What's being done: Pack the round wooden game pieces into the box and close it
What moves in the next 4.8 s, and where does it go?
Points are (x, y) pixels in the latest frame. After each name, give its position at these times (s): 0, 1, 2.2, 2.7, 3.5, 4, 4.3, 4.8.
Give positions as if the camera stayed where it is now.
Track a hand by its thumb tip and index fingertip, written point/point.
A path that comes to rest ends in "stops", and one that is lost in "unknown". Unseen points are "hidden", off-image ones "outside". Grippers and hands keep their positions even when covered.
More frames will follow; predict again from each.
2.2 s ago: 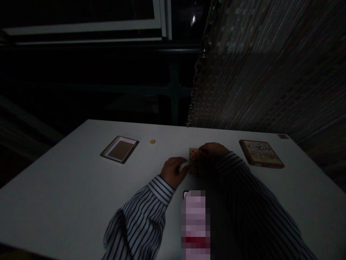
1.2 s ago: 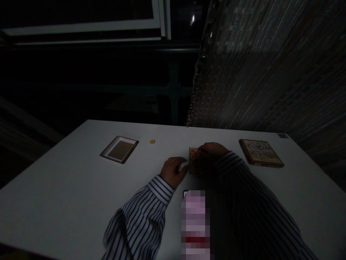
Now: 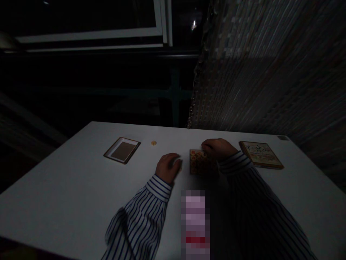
round wooden game piece with black character: (154, 143) (154, 143) (154, 140) (156, 139) (167, 148) (172, 152) (174, 156) (178, 160)
left hand: (179, 160)/(179, 156) (155, 149)/(154, 143) (156, 141)/(155, 135) (158, 141)/(156, 135) (169, 152)/(168, 144) (174, 155)/(174, 149) (175, 158)/(174, 151) (178, 164)/(178, 159)
right hand: (204, 147)/(202, 148) (168, 147)/(167, 147) (167, 146)/(165, 141) (171, 144)/(169, 139) (185, 150)/(181, 143) (186, 153)/(182, 148) (188, 154)/(183, 149) (188, 155)/(183, 151)

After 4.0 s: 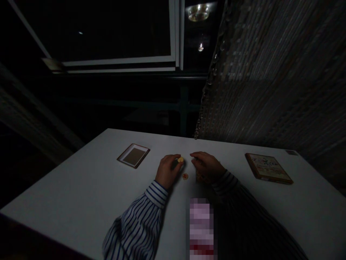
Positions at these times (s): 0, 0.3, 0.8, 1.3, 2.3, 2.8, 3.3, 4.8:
round wooden game piece with black character: (181, 160) (181, 163) (185, 167) (183, 166) (185, 167) (185, 167) (186, 168) (207, 158)
left hand: (182, 163)/(181, 157) (183, 165)/(182, 159) (186, 171)/(185, 167) (184, 167)/(184, 167) (184, 168)/(184, 168) (184, 170)/(184, 167) (184, 169)/(183, 166) (196, 184)/(198, 178)
right hand: (193, 161)/(189, 156) (195, 162)/(190, 157) (194, 164)/(190, 159) (192, 165)/(188, 161) (189, 167)/(186, 165) (188, 168)/(185, 164) (186, 170)/(184, 166) (209, 162)/(206, 155)

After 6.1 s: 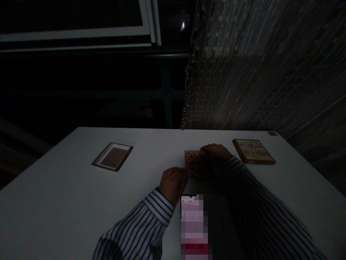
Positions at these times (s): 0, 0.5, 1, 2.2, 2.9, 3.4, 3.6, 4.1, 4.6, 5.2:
left hand: (186, 179)/(188, 173) (186, 178)/(187, 172) (186, 178)/(187, 171) (186, 178)/(187, 171) (185, 178)/(186, 171) (176, 172)/(173, 163) (177, 175)/(173, 166) (176, 175)/(173, 168) (176, 173)/(173, 167) (178, 172)/(176, 165)
right hand: (202, 153)/(201, 151) (202, 154)/(201, 152) (203, 155)/(201, 152) (203, 156)/(199, 154) (203, 156)/(200, 154) (202, 152)/(199, 149) (197, 159)/(196, 155) (192, 162)/(194, 162) (191, 163)/(192, 162) (192, 164)/(188, 160)

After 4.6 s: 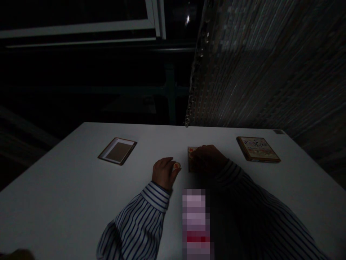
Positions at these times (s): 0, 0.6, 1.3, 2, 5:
round wooden game piece with red character: (177, 166) (179, 164) (185, 157) (193, 157) (189, 155)
left hand: (179, 169)/(176, 163) (181, 167)/(179, 160) (188, 161)/(186, 155) (195, 162)/(195, 155) (186, 155)/(186, 153)
right hand: (194, 159)/(195, 159) (195, 160)/(191, 156) (197, 154)/(194, 152) (197, 156)/(195, 156) (189, 159)/(187, 154)

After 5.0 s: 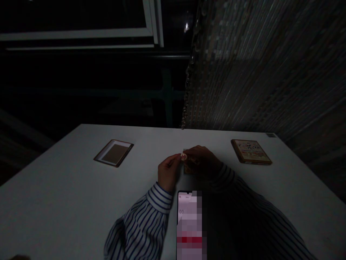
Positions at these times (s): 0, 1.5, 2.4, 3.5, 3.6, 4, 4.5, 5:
round wooden game piece with red character: (184, 157) (205, 147) (206, 150) hidden hidden hidden hidden hidden
left hand: (181, 157)/(181, 155) (191, 177)/(187, 160) (189, 174)/(187, 160) stops
right hand: (183, 160)/(183, 156) (206, 150)/(204, 144) (207, 153)/(205, 149) stops

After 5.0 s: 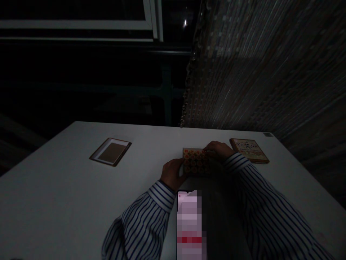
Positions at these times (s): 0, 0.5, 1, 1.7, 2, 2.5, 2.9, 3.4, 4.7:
right hand: (207, 153)/(204, 151) (207, 153)/(204, 151) (209, 158)/(205, 155) (208, 158)/(205, 155) (212, 166)/(209, 154) (208, 176)/(202, 168) (208, 174)/(202, 164) (207, 174)/(201, 162) (207, 176)/(204, 158)

